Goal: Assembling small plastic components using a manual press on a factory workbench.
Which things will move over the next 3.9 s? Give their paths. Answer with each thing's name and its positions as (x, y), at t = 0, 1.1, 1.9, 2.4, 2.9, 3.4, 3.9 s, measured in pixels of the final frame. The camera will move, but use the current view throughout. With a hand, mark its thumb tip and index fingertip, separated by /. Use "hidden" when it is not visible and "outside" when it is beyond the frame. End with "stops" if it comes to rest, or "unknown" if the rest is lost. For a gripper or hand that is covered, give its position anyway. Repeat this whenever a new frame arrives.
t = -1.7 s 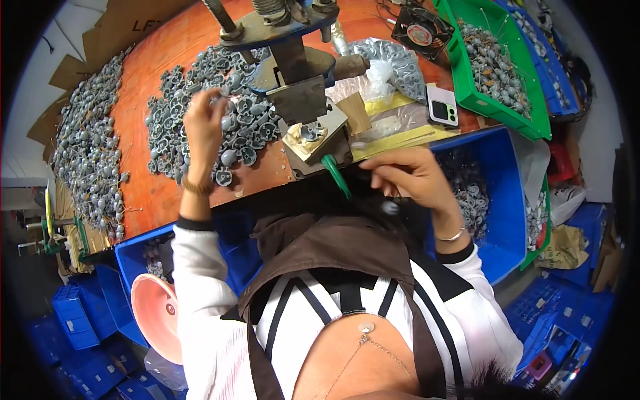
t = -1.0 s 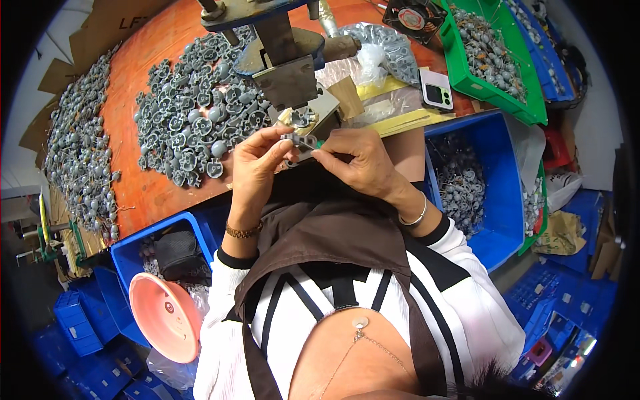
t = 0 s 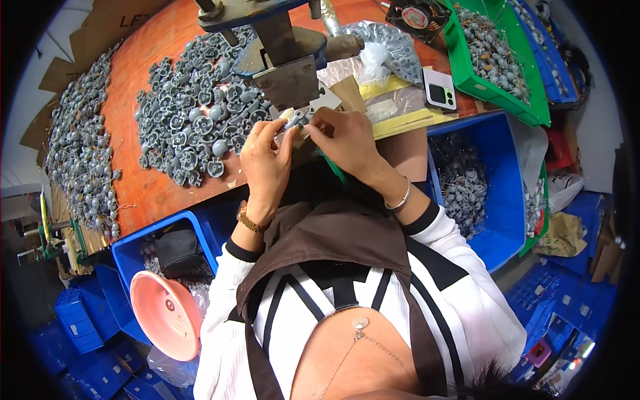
gold-wrapped press lever with red knob: (328, 14) outside (324, 13) stops
string with grey bead: (303, 124) (314, 131) hidden hidden hidden hidden hidden
grey plastic half shell: hidden hidden (177, 86) (276, 122) (302, 117) stops
string with grey bead: hidden hidden hidden hidden (507, 47) (502, 79) (311, 151)
left hand: (296, 131)/(288, 123) (266, 127)/(263, 108) (179, 90)/(175, 78) (291, 127)/(270, 131) (205, 93)/(201, 80) (180, 95)/(179, 92) (265, 128)/(272, 116)
right hand: (313, 126)/(318, 124) (371, 72)/(387, 61) (515, 122)/(514, 127) (506, 20)/(502, 21) (527, 15)/(519, 14) (553, 58)/(537, 49) (335, 156)/(339, 155)

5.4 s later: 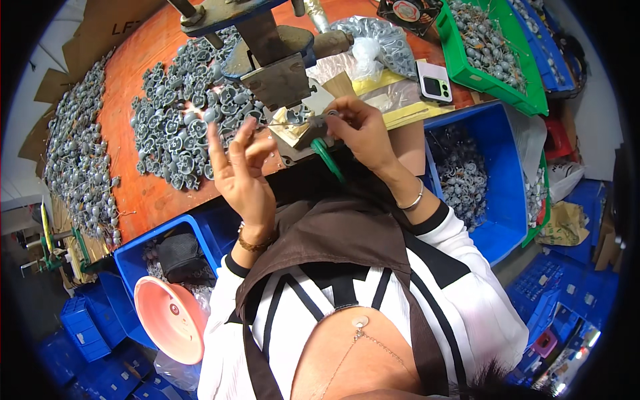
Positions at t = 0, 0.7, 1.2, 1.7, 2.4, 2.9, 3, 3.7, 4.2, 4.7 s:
grey plastic half shell: (298, 115) hidden hidden (299, 121) (299, 121) (476, 156) hidden hidden hidden hidden
grey plastic half shell: (332, 116) (297, 116) (296, 116) (298, 117) (298, 118) (476, 153) hidden hidden hidden hidden
string with grey bead: (295, 125) (303, 130) (333, 156) (314, 132) (311, 127) (485, 166) hidden hidden hidden hidden
grey plastic half shell: hidden hidden hidden hidden hidden hidden hidden (164, 90) (275, 119) (298, 116)
left hand: (232, 143)/(224, 120) (295, 131)/(289, 119) (291, 129)/(288, 116) (291, 131)/(286, 118) (291, 135)/(291, 123) (185, 102)/(170, 101) (183, 97)/(171, 99) (171, 96)/(164, 91) (285, 120)/(274, 119) (260, 113)/(262, 97)
right hand: (332, 115)/(328, 111) (312, 127)/(317, 125) outside (322, 108)/(334, 95) (325, 131)/(331, 126) (505, 164)/(508, 169) (505, 162)/(512, 167) (468, 22)/(472, 33) (553, 12)/(547, 11) (477, 84)/(464, 69)

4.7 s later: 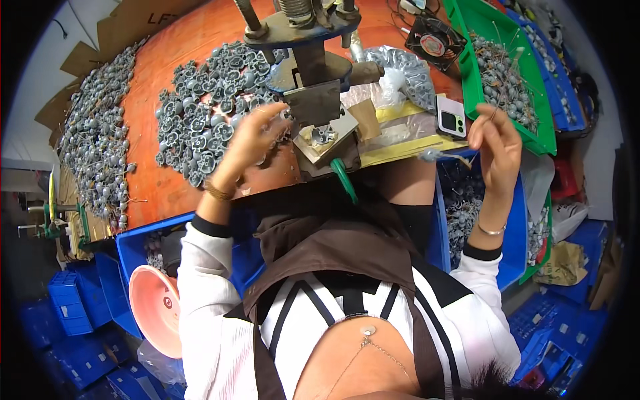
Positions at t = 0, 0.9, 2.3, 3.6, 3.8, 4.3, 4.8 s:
gold-wrapped press lever with red knob: (355, 42) (355, 42) (355, 42) (355, 42) (355, 42) (438, 173) (411, 195)
grey plastic half shell: hidden (281, 135) (324, 164) (318, 135) stops
string with grey bead: (431, 155) (318, 159) (327, 164) (322, 145) (329, 156) stops
left hand: (283, 126)/(287, 112) (274, 144)/(276, 132) (315, 164)/(321, 151) (316, 147)/(309, 135) (313, 149)/(310, 137) (316, 147)/(314, 133) (317, 145)/(313, 136)
right hand: (489, 121)/(479, 106) (335, 167)/(345, 173) (331, 165)/(328, 178) (326, 149)/(329, 131) (368, 79)/(366, 75) (386, 119)/(401, 107) (372, 154)/(388, 160)

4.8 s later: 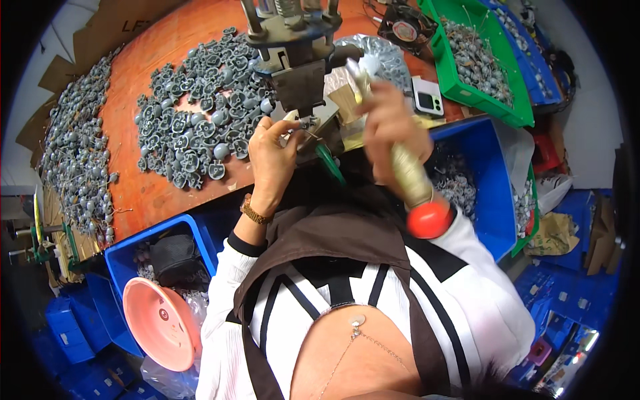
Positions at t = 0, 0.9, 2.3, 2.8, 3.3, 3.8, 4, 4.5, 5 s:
gold-wrapped press lever with red knob: (402, 162) (334, 29) stops
grey plastic half shell: (307, 124) (412, 120) hidden hidden hidden hidden hidden hidden hidden
grey plastic half shell: (306, 121) (411, 117) hidden hidden hidden hidden hidden hidden hidden
string with grey bead: (315, 137) (403, 141) hidden hidden hidden hidden hidden hidden hidden
string with grey bead: hidden hidden hidden hidden (488, 30) (450, 129) (413, 134) (390, 160) (316, 146)
left hand: (302, 132)/(298, 123) (211, 142)/(193, 128) (290, 137)/(293, 125) (183, 101)/(179, 101) (186, 101)/(186, 91) (305, 129)/(302, 123) (271, 119)/(271, 113) (192, 101)/(179, 109) (233, 113)/(237, 104)
right hand: (361, 125)/(377, 130) (424, 128)/(426, 137) (469, 65)/(472, 64) (464, 60)/(474, 66) (517, 22)/(511, 26) (484, 79)/(471, 80) (457, 104)/(446, 112) (403, 137)/(399, 143) (341, 148)/(341, 153)

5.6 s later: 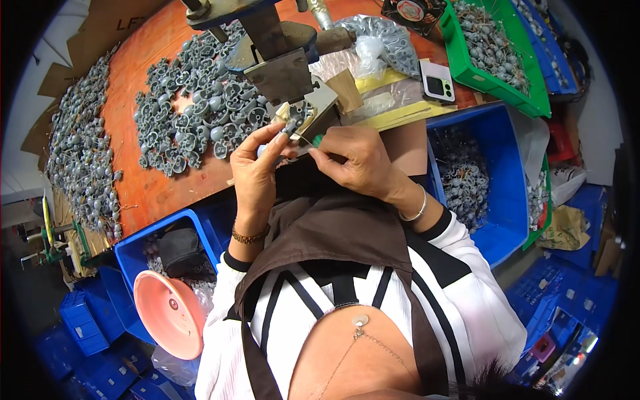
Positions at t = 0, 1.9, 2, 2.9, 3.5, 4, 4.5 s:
gold-wrapped press lever with red knob: (319, 10) (319, 10) (319, 10) (409, 132) outside stops
grey plastic half shell: (300, 111) hidden hidden (296, 118) (377, 130) hidden hidden
grey plastic half shell: (289, 127) (298, 114) (298, 114) (295, 115) (377, 127) hidden hidden
string with grey bead: (305, 141) hidden hidden (310, 129) (396, 168) hidden hidden
grey plastic half shell: (263, 151) (274, 136) (272, 135) (269, 137) (235, 136) (257, 123) (273, 115)
left hand: (278, 135)/(282, 124) (296, 123)/(289, 114) (297, 124)/(289, 114) (285, 127)/(277, 112) (237, 138)/(231, 116) (266, 128)/(259, 109) (278, 127)/(273, 114)
right hand: (318, 147)/(331, 150) (306, 126)/(307, 104) (306, 127)/(306, 104) (357, 134)/(382, 99) (400, 145)/(405, 144) (489, 64)/(489, 59) (497, 41)/(498, 43)

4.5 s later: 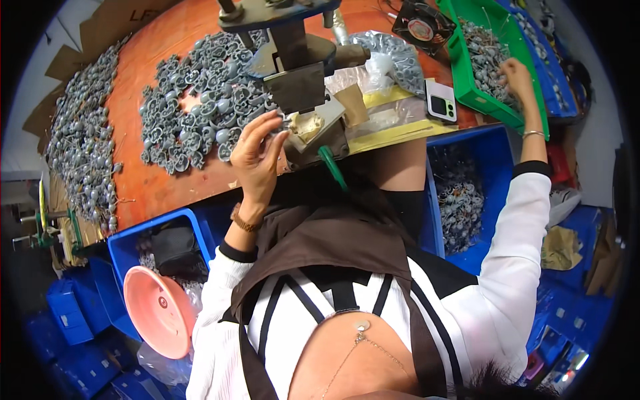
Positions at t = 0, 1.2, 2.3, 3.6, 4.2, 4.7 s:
grey plastic half shell: (281, 122) (306, 121) stops
grey plastic half shell: hidden hidden (194, 108) (321, 145) (336, 149) (308, 136)
string with grey bead: hidden (532, 48) (518, 32) (342, 202) (339, 195) hidden
left hand: (285, 134)/(281, 120) (191, 87)/(189, 83) (188, 118)/(187, 110) (321, 152)/(319, 135) (312, 159)/(313, 150) (308, 148)/(303, 133)

